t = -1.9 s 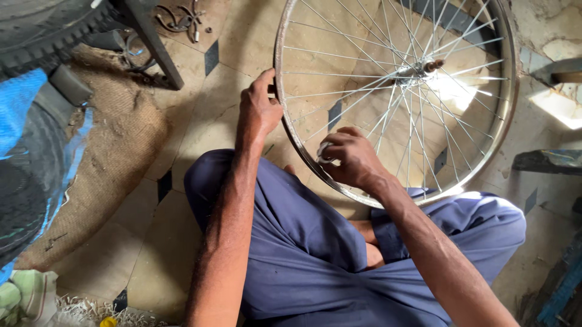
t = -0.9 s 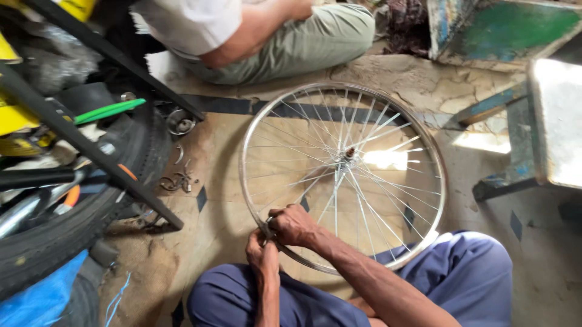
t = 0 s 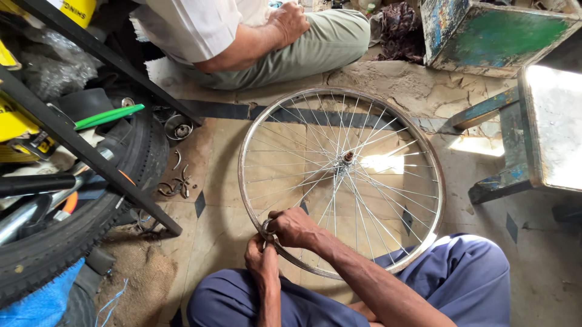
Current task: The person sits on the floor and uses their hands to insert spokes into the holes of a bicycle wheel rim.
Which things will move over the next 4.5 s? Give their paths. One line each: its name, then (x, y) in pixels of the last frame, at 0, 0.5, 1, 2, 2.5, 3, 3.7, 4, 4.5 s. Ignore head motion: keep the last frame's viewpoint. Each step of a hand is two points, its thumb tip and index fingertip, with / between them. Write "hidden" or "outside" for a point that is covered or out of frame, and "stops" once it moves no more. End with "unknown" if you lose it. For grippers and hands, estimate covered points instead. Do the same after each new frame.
spoked metal bicycle wheel: (342, 176) (329, 164) (320, 164) (316, 164) (315, 164) (315, 164) (316, 166) (319, 169) (320, 168)
ring-shaped metal spoke wrench: (268, 228) (262, 222) (260, 218) (260, 218) (258, 214) (258, 217) (262, 200) (246, 222) (250, 228)
left hand: (269, 235)/(265, 233) (255, 231)/(261, 232) (251, 232)/(256, 232) (252, 230)/(256, 231) (251, 229)/(257, 231) (252, 230)/(257, 231) stops
right hand: (278, 235)/(273, 233) (266, 231)/(266, 228) (261, 227)/(263, 224) (261, 227)/(263, 223) (260, 228)/(259, 220) (263, 225)/(260, 222) (263, 222)/(263, 214) (255, 234)/(250, 226) (258, 238)/(251, 231)

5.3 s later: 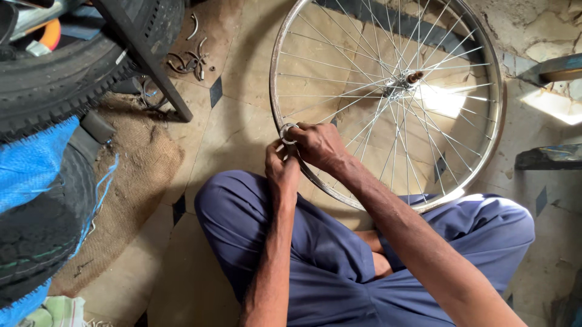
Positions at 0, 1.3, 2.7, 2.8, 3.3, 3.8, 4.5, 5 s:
spoked metal bicycle wheel: (391, 93) (384, 94) (388, 93) (389, 92) (392, 94) (389, 96) (385, 92) (386, 81)
ring-shaped metal spoke wrench: (289, 134) (281, 130) (288, 148) (288, 147) (286, 147) (284, 145) (306, 127) (373, 109)
left hand: (291, 149)/(285, 141) (283, 147)/(287, 142) (286, 151)/(282, 140) (284, 153)/(282, 139) (285, 151)/(284, 139) (283, 152)/(282, 141) (281, 149)/(282, 138) (302, 164)/(290, 153)
right hand: (287, 149)/(289, 140) (293, 142)/(287, 137) (293, 162)/(290, 153) (294, 163)/(292, 153) (295, 162)/(294, 154) (291, 161)/(289, 150) (317, 148)/(306, 132) (363, 109)/(356, 117)

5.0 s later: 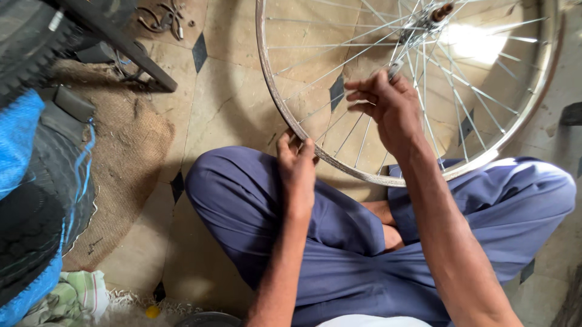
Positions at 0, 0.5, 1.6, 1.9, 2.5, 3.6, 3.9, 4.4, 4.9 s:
spoked metal bicycle wheel: (411, 33) (424, 42) (371, 48) (374, 51) (396, 65) (379, 56) (377, 52) (393, 50) (401, 73)
ring-shaped metal spoke wrench: (393, 71) (333, 104) (442, 172) (459, 173) (429, 128) (326, 74) (324, 77) (320, 83) (327, 86)
left hand: (309, 138)/(295, 125) (304, 135)/(291, 123) (261, 121)/(250, 110) (261, 128)/(251, 113) (288, 136)/(275, 123) (281, 116)/(270, 108) (284, 119)/(275, 109) (291, 123)/(282, 117) (292, 127)/(282, 121)
right hand: (380, 72)/(371, 81) (338, 118)/(332, 111) (446, 191)/(469, 186) (470, 189)/(469, 177) (454, 165)/(445, 161) (329, 91)/(329, 78) (333, 79)/(337, 76) (329, 92)/(320, 89) (318, 97)/(321, 93)

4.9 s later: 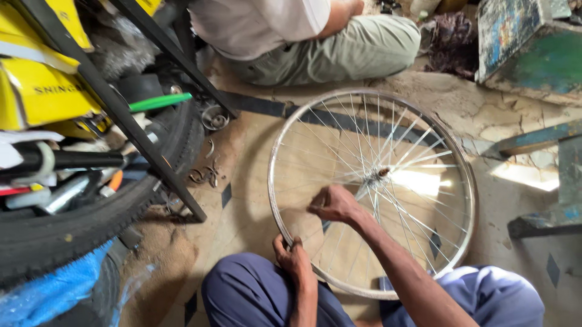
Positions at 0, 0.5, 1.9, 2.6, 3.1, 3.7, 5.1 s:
spoked metal bicycle wheel: (373, 187) (365, 172) (358, 178) (355, 181) (369, 180) (370, 182) (374, 184)
ring-shaped metal spoke wrench: (319, 202) (348, 208) (311, 205) (301, 221) (342, 271) (338, 269) (344, 276)
left hand: (296, 237)/(287, 233) (297, 231)/(288, 228) (289, 243)/(283, 238) (279, 248)/(281, 242) (281, 251)/(277, 246) (271, 247)/(268, 246) (273, 255)/(271, 254)
right hand: (314, 210)/(315, 207) (364, 207)/(360, 196) (312, 225)/(303, 221) (293, 245)/(287, 231) (332, 288)/(330, 273) (335, 288)/(339, 287) (337, 293)/(336, 282)

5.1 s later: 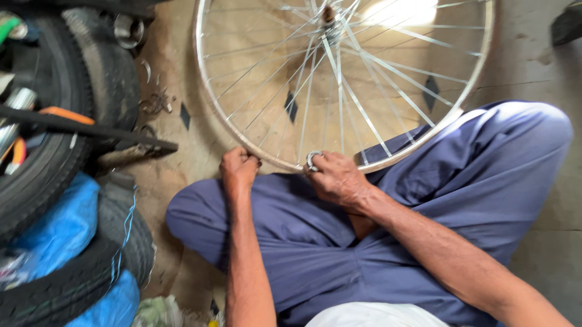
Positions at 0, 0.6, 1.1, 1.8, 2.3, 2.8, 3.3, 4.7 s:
spoked metal bicycle wheel: (338, 33) (335, 38) (335, 36) (334, 39) (335, 38) (333, 48) (330, 47) (331, 6)
ring-shaped metal spoke wrench: (315, 161) (317, 162) (387, 114) (456, 91) (449, 91) (442, 91) (435, 93) hidden
left hand: (256, 157)/(254, 156) (262, 156)/(257, 154) (265, 157)/(262, 155) (263, 159)/(260, 157) (265, 155)/(265, 153) (265, 159)/(259, 157) (262, 159)/(259, 156) (259, 127)/(245, 113)
right hand: (312, 178)/(308, 170) (314, 177)/(306, 168) (354, 135)/(362, 119) (414, 91)/(419, 86) (410, 91)/(414, 87) (403, 94)/(406, 90) (397, 97)/(400, 94) (469, 69)/(455, 64)

